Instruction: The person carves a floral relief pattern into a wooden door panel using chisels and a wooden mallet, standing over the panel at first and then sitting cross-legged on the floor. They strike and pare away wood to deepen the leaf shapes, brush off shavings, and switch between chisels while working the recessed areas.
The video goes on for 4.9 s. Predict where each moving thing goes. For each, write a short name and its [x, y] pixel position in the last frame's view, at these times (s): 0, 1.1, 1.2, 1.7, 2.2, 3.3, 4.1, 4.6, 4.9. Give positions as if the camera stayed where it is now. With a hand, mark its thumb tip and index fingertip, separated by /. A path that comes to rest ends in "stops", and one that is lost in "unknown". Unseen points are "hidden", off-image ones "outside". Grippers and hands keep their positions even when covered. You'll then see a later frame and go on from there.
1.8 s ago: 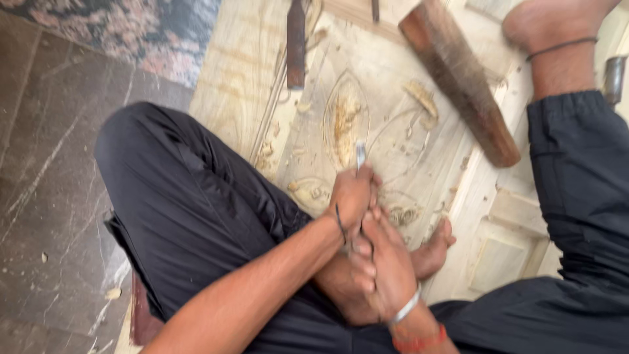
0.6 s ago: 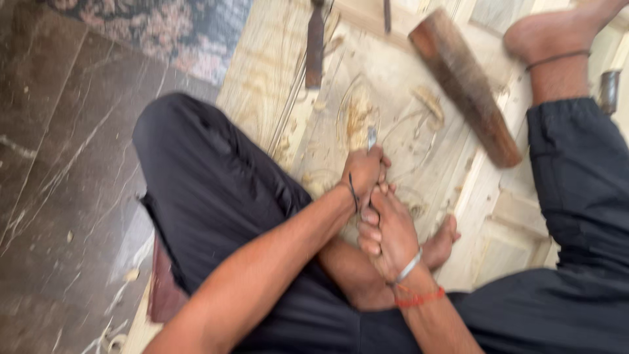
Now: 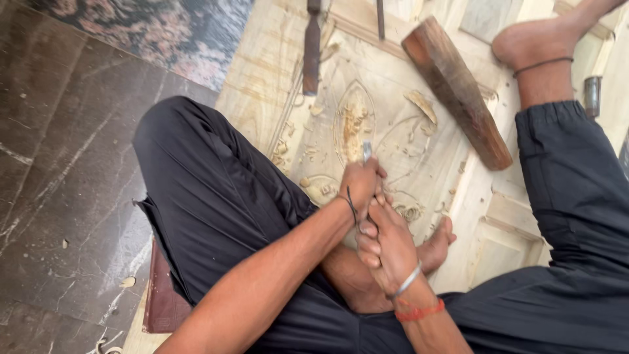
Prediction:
flat chisel with brown wooden handle: [369, 197] [370, 195] [372, 190] [375, 184] [375, 190] [363, 213] [368, 205] [371, 196] [371, 198]
left hand: [376, 155]/[384, 173] [374, 150]/[383, 169] [373, 151]/[383, 171] [376, 150]/[386, 166] [378, 143]/[390, 162] [363, 166]/[374, 183] [369, 148]/[380, 167] [370, 159]/[381, 173] [370, 157]/[381, 172]
right hand: [376, 203]/[372, 199] [376, 203]/[374, 201] [376, 201]/[372, 199] [377, 191]/[376, 194] [385, 195]/[378, 191] [365, 231]/[365, 212] [373, 212]/[364, 199] [374, 214]/[369, 198] [374, 212]/[370, 197]

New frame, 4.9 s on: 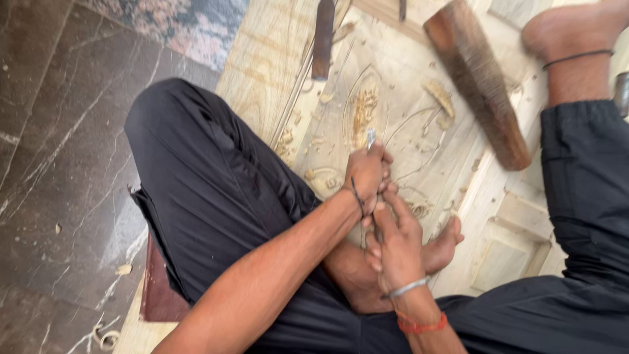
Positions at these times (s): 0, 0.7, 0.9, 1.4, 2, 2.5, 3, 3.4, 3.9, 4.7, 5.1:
flat chisel with brown wooden handle: [375, 189] [376, 177] [378, 187] [380, 185] [380, 166] [378, 186] [378, 192] [378, 185] [381, 166] [383, 179] [382, 176]
left hand: [377, 144]/[387, 161] [379, 134]/[390, 149] [382, 128]/[393, 147] [381, 145]/[391, 161] [382, 121]/[393, 139] [379, 144]/[390, 160] [379, 141]/[390, 160] [377, 137]/[389, 155] [382, 122]/[392, 141] [381, 134]/[392, 147] [379, 124]/[393, 142]
right hand: [378, 204]/[375, 188] [382, 192]/[383, 173] [386, 196]/[378, 179] [385, 200]/[377, 184] [383, 191]/[383, 171] [384, 202]/[378, 184] [384, 205]/[380, 187] [383, 202]/[377, 186] [386, 194]/[382, 176] [387, 197]/[380, 183] [390, 189]/[384, 176]

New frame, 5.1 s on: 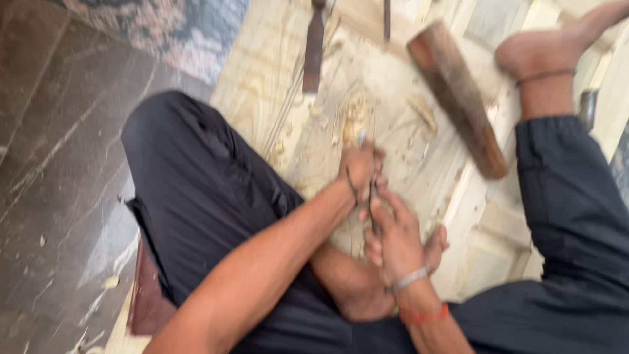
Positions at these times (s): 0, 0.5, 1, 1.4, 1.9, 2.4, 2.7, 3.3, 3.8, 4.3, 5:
flat chisel with brown wooden handle: [371, 187] [374, 179] [375, 173] [378, 160] [425, 165] [439, 154] stops
left hand: [367, 137]/[380, 154] [369, 131]/[383, 147] [368, 131]/[382, 144] [369, 119]/[383, 133] [365, 173]/[363, 164] [355, 179]/[355, 170] [356, 141]/[354, 126] [375, 164]/[368, 159] [356, 118]/[359, 110] [131, 191]/[139, 176] [216, 243]/[218, 226]
right hand: [379, 199]/[372, 187] [380, 196]/[373, 181] [379, 190]/[372, 177] [390, 186]/[379, 172] [421, 183]/[420, 171] [434, 164]/[440, 157] [427, 165]/[432, 152] [403, 168]/[405, 157] [395, 163]/[389, 153] [400, 159]/[396, 153] [304, 208]/[294, 206]

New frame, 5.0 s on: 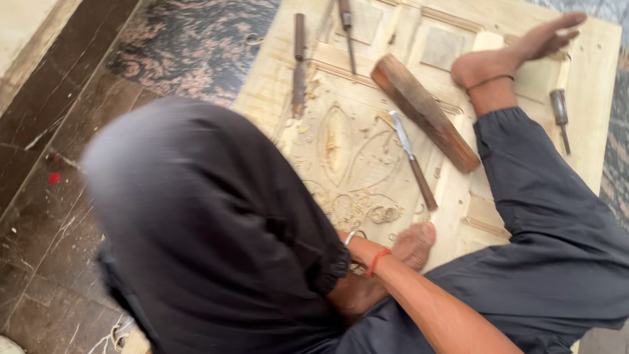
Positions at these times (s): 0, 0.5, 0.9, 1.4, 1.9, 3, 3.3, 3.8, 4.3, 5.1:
gouge with long shiny curved blade: hidden hidden hidden hidden hidden [371, 159] [374, 150] [402, 222] [380, 250] [358, 262]
left hand: [241, 274]/[244, 261] [289, 178]/[293, 161] [287, 189]/[291, 173] [241, 225]/[247, 210] [198, 274]/[206, 255] [209, 130]/[218, 111] [219, 93]/[230, 70] [353, 199]/[348, 199] [361, 222]/[354, 232] [352, 210]/[366, 225]
right hand: [321, 240]/[312, 239] [289, 264]/[278, 256] [297, 241]/[290, 232] [306, 215]/[300, 197] [313, 211]/[311, 199] [368, 166]/[353, 175] [385, 159]/[367, 167] [398, 226]/[391, 221] [383, 264]/[392, 241] [358, 278]/[363, 251]

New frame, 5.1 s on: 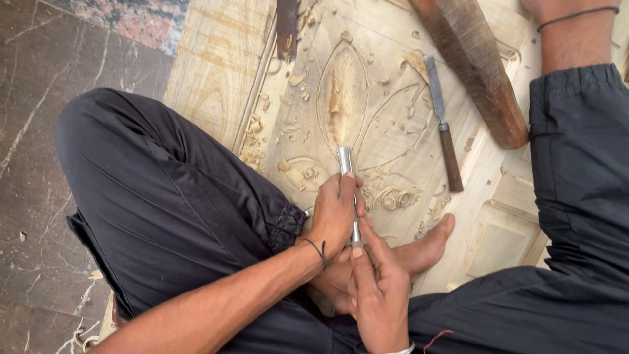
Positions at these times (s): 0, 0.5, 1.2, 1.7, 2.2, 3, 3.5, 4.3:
gouge with long shiny curved blade: [354, 231] [360, 232] [362, 225] [364, 225] [362, 220] [361, 200] [356, 197] [366, 194]
left hand: [349, 171]/[363, 186] [353, 166]/[366, 186] [352, 168]/[366, 187] [353, 170]/[366, 187] [352, 160]/[365, 178] [351, 145]/[363, 166] [353, 140]/[366, 157] [360, 169]/[368, 191]
right hand: [356, 253]/[360, 219] [358, 247]/[362, 214] [365, 248]/[367, 217] [367, 251]/[367, 218] [365, 242]/[367, 212] [361, 220]/[364, 193] [354, 216]/[357, 190] [365, 219]/[366, 191]

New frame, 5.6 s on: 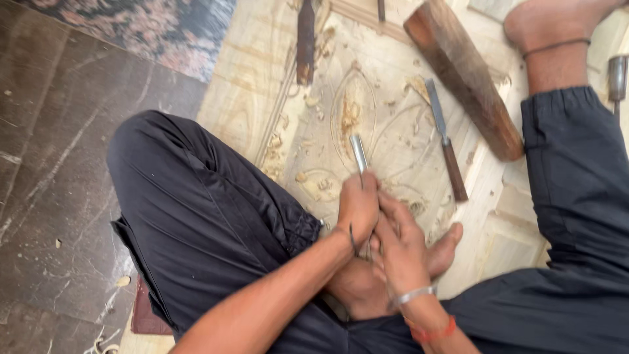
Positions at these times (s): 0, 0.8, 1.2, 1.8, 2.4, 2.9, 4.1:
gouge with long shiny curved blade: [371, 207] [370, 205] [370, 202] [363, 197] [372, 183] [369, 220] [363, 192]
left hand: [369, 180]/[378, 197] [366, 176]/[376, 195] [366, 167]/[374, 188] [366, 159]/[372, 183] [366, 157]/[376, 176] [366, 171]/[376, 189] [365, 149]/[370, 175]
right hand: [378, 217]/[374, 198] [372, 217]/[367, 199] [373, 215]/[368, 194] [369, 193]/[367, 171] [371, 202]/[366, 180] [372, 220]/[367, 200] [366, 188]/[362, 166]

